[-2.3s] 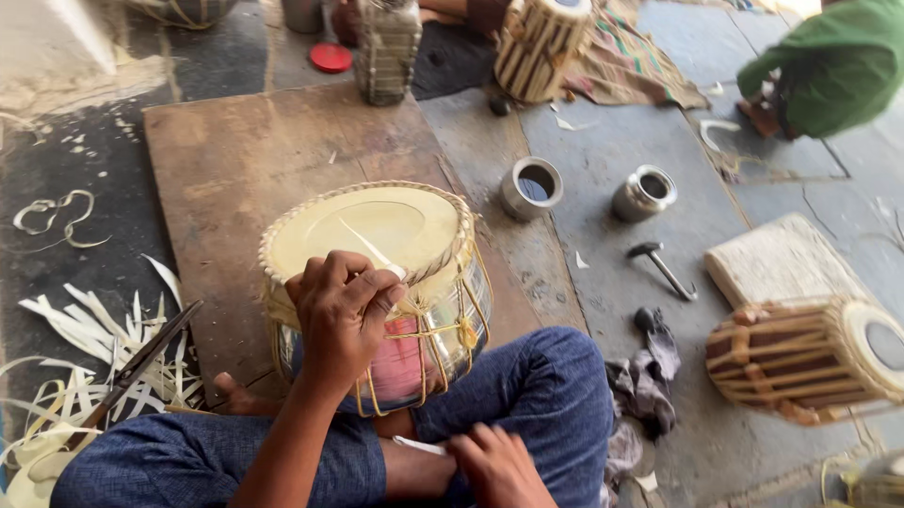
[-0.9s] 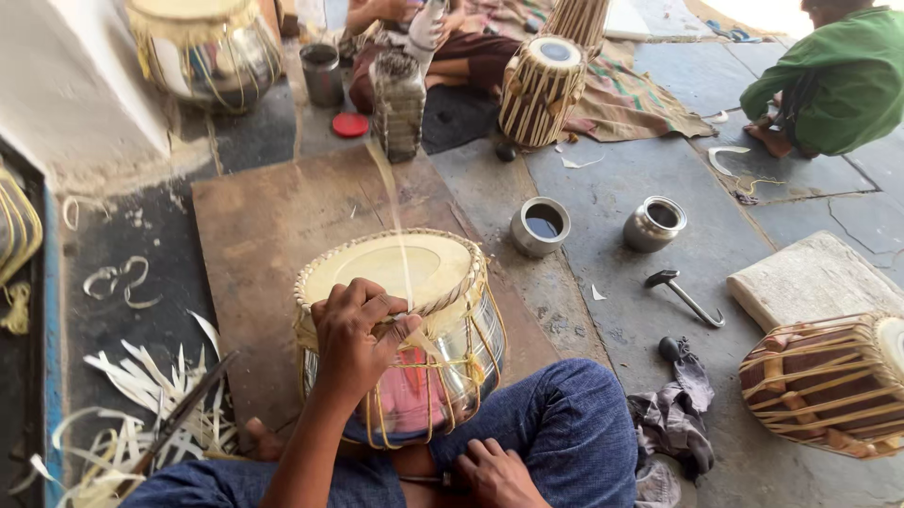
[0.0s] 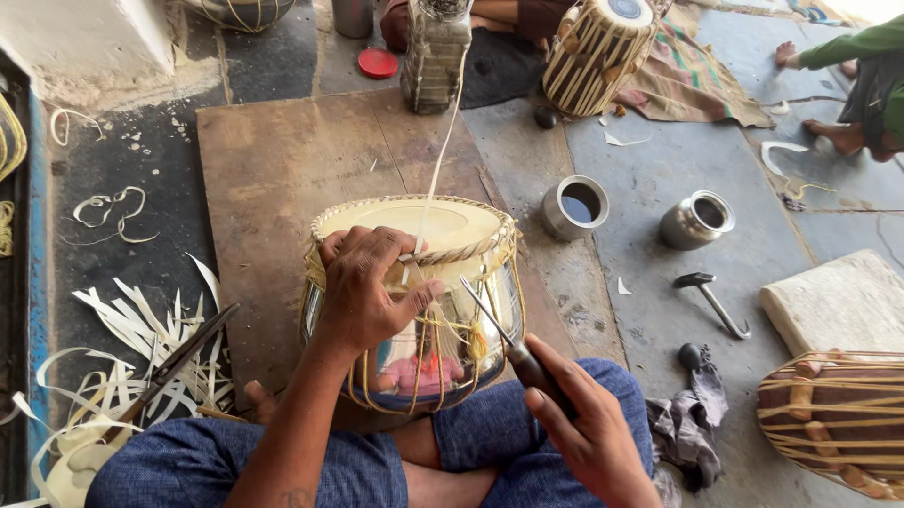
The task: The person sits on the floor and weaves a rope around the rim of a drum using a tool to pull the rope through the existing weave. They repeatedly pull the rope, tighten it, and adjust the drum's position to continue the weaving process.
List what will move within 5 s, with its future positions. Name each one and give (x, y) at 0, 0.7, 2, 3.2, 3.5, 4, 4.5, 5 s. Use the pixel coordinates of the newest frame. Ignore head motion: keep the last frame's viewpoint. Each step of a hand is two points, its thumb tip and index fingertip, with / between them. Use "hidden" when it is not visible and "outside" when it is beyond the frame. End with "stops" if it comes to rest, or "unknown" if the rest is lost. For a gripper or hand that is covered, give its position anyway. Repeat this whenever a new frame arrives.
metal tabla drum with braided rim: (412, 296) (405, 287) (434, 311) (418, 316) (415, 314) (411, 310) (398, 302) (399, 312)
wooden-handled awl: (528, 365) (490, 348) (485, 436) (485, 436) (485, 436) (485, 436) (466, 400) (594, 469)
pale rawhide lacing strip: (436, 176) (455, 161) (517, 403) (440, 318) (439, 319) (447, 325) (444, 359) (474, 384)
left hand: (444, 284)/(416, 248) (446, 282)/(412, 256) (471, 346)/(466, 340) (463, 353)/(447, 344) (465, 352)/(451, 341) (470, 357)/(454, 348) (432, 319)/(427, 282) (449, 340)/(443, 323)
right hand: (531, 399)/(535, 343) (485, 367)/(498, 312) (558, 465)/(538, 455) (503, 341)/(499, 317) (494, 346)/(492, 319) (496, 359)/(505, 330) (441, 420)/(450, 357) (535, 474)/(587, 453)

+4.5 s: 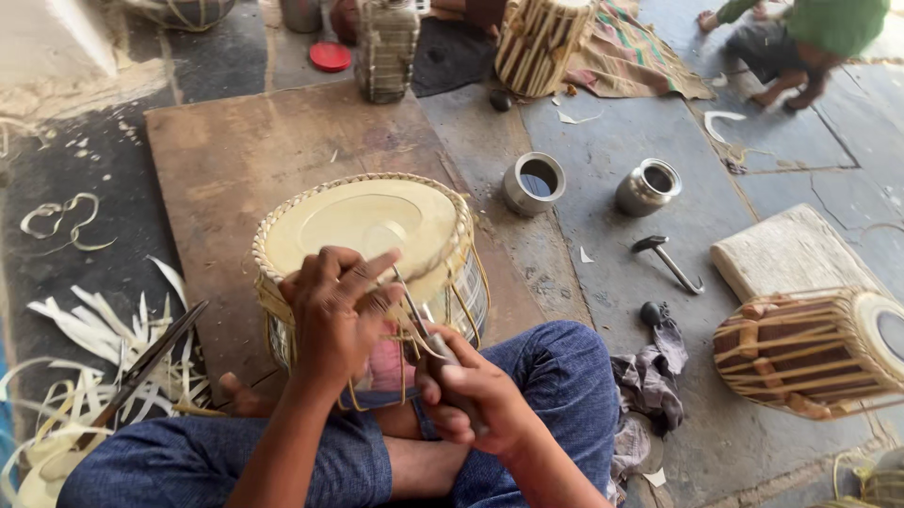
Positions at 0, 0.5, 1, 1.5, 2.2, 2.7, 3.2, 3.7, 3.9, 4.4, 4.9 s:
metal tabla drum with braided rim: (371, 279) (367, 294) (371, 282) (381, 252) (382, 276) (381, 286) (431, 245) (417, 279) (420, 267) (437, 248) (413, 270)
wooden-handled awl: (445, 370) (568, 418) (462, 410) (462, 410) (462, 410) hidden hidden hidden hidden hidden (461, 420)
pale rawhide lacing strip: (421, 332) (447, 353) (453, 346) (439, 319) (463, 353) (485, 372) (500, 384) (464, 414) (461, 407) (468, 398) (474, 395)
colorful plastic packet: hidden hidden hidden hidden hidden outside outside outside outside (327, 91) (361, 117)
left hand: (406, 293)/(399, 258) (424, 311)/(417, 296) (427, 324)/(416, 276) (426, 310)/(426, 295) (432, 346)/(437, 327) (447, 357)/(453, 354) (286, 338)/(269, 322) outside outside (276, 87)/(269, 84) (408, 350)/(396, 327)
right hand: (423, 391)/(427, 331) (515, 431)/(559, 403) (475, 418)/(464, 406) (446, 339)/(466, 325) (481, 374)/(493, 373) (462, 377)/(463, 367) (502, 329)/(499, 320) (474, 376)/(483, 378) (466, 381)/(482, 384) (468, 381)/(471, 374) (495, 432)/(483, 405)

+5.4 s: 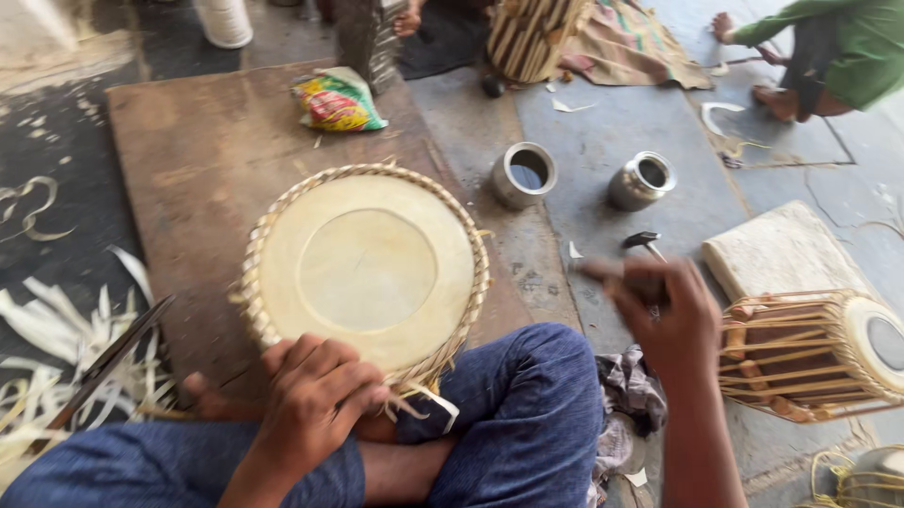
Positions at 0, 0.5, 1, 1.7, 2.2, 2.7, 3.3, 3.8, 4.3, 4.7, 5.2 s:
wooden-handled awl: (630, 275) (542, 156) (572, 236) (477, 265) (401, 287) (386, 274) stops
pale rawhide lacing strip: (441, 405) (441, 405) (441, 405) (441, 405) (441, 405) (389, 401) (375, 392) stops
left hand: (385, 390)/(376, 381) (392, 391)/(376, 381) (379, 347)/(377, 323) (361, 344)/(362, 317) (358, 354)/(353, 334) (401, 419)/(384, 429) (385, 393)/(363, 405) (389, 391)/(363, 397) (390, 391)/(364, 397) (390, 387)/(362, 393) (389, 388)/(359, 389)
right hand: (605, 290)/(627, 271) (545, 158)/(551, 149) (640, 155)/(612, 167) (374, 246)/(362, 257) (393, 285)/(419, 241) (405, 455)/(403, 446) (420, 385)/(417, 376) (421, 348)/(418, 338) (425, 411)/(421, 399) (411, 396)/(410, 380) (399, 380)/(413, 363)

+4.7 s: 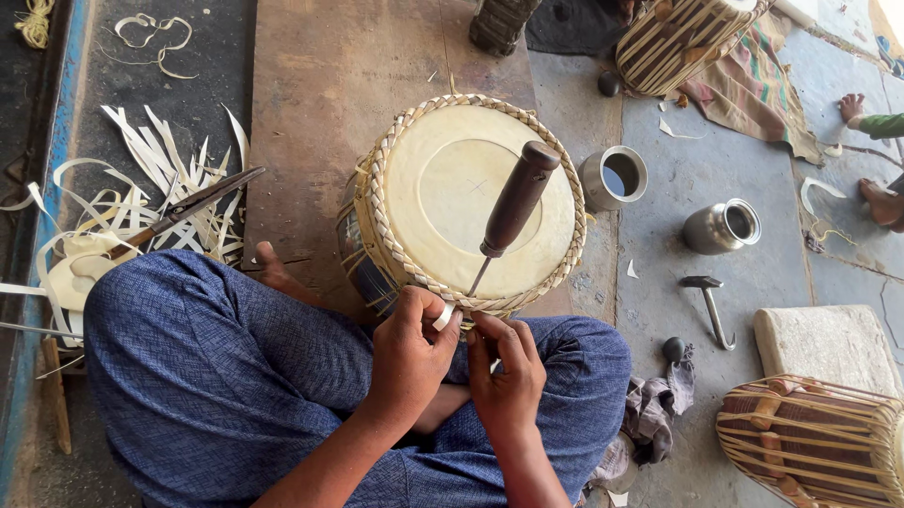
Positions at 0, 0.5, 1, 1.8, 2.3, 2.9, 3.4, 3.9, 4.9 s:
metal tabla drum with braided rim: (463, 212) (463, 212) (463, 212) (457, 202) (453, 198) (464, 208) (446, 226) (458, 211) (457, 208)
wooden-handled awl: (517, 203) (517, 203) (517, 203) (517, 203) (517, 203) (511, 174) (480, 302) (457, 398) (457, 398)
pale rawhide lacing strip: (444, 316) (442, 315) (443, 314) (486, 320) (486, 317) (493, 333) (500, 348) (457, 289) (473, 299)
left hand: (462, 315)/(438, 310) (460, 316)/(437, 305) (456, 320)/(442, 304) (460, 321)/(482, 286) (454, 300)/(475, 271) (460, 334)/(484, 311) (473, 314)/(495, 294) (446, 304)/(451, 282) (455, 307)/(449, 296)
right hand: (475, 332)/(482, 316) (468, 314)/(490, 302) (478, 315)/(494, 300) (485, 312)/(497, 296) (484, 310)/(493, 295) (507, 171)/(549, 122) (499, 306)/(491, 286) (462, 303)/(475, 276) (490, 272)/(489, 273)

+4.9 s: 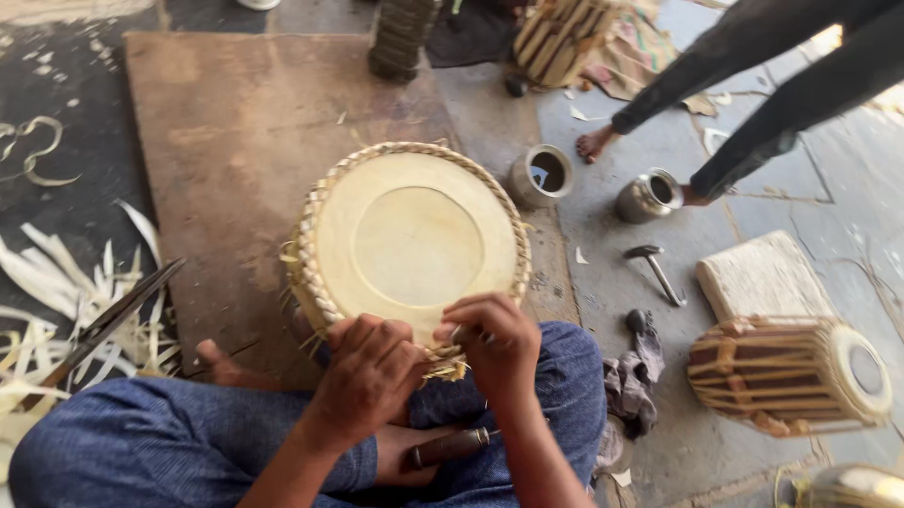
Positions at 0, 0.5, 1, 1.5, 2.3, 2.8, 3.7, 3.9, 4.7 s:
wooden-handled awl: (452, 447) (455, 454) (593, 297) (490, 262) (466, 277) stops
pale rawhide lacing strip: (446, 349) (476, 393) (469, 373) (454, 359) (466, 389) (419, 391) (416, 400) (408, 396) (406, 393)
left hand: (430, 363)/(421, 356) (427, 380)/(416, 358) (431, 373)/(432, 345) (427, 336)/(423, 313) (431, 371)/(418, 343) (419, 376)/(402, 362) (419, 399)/(419, 378) (402, 389)/(408, 375) (409, 391)/(411, 379)
right hand: (457, 317)/(457, 319) (439, 473)/(435, 451) (644, 275)/(656, 250) (546, 245)/(529, 237) (498, 357)/(492, 351) (408, 428)/(404, 426) (447, 390)/(447, 380) (448, 389)/(453, 382) (440, 377)/(444, 386)

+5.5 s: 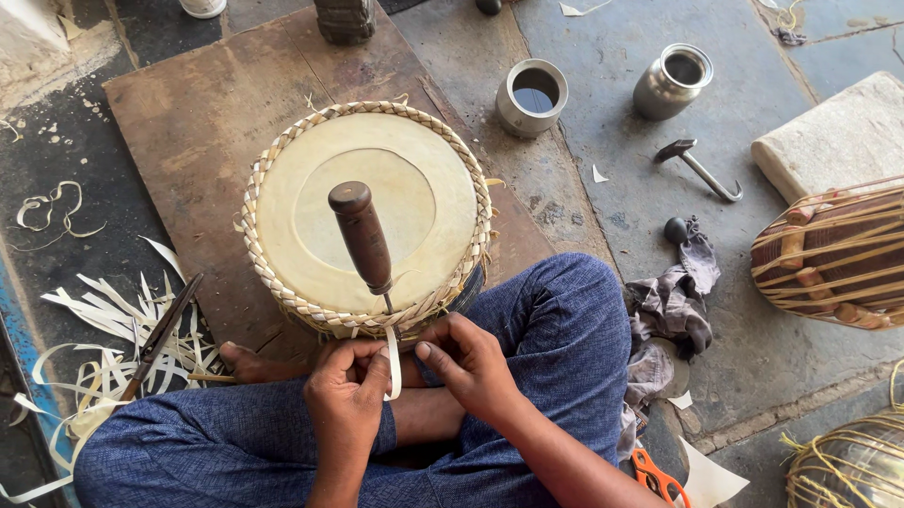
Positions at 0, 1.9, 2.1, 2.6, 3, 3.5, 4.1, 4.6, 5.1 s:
metal tabla drum with braided rim: (367, 223) hidden hidden (364, 240) (368, 238) (366, 236) (373, 255) (361, 242) (357, 224)
wooden-handled awl: (363, 240) (430, 170) outside (462, 427) (462, 427) (462, 427) (462, 427) (456, 432) (485, 242)
pale rawhide lacing strip: (393, 361) hidden hidden (384, 303) (409, 320) (448, 360) (500, 242) (443, 297) (443, 297)
right hand: (420, 349)/(427, 341) (441, 105)/(403, 129) (482, 44)/outside (469, 382)/(463, 365) (467, 263)/(461, 262) (423, 297)/(426, 293) (550, 182)/(545, 200) (495, 450)/(481, 423) (612, 229)/(623, 184)

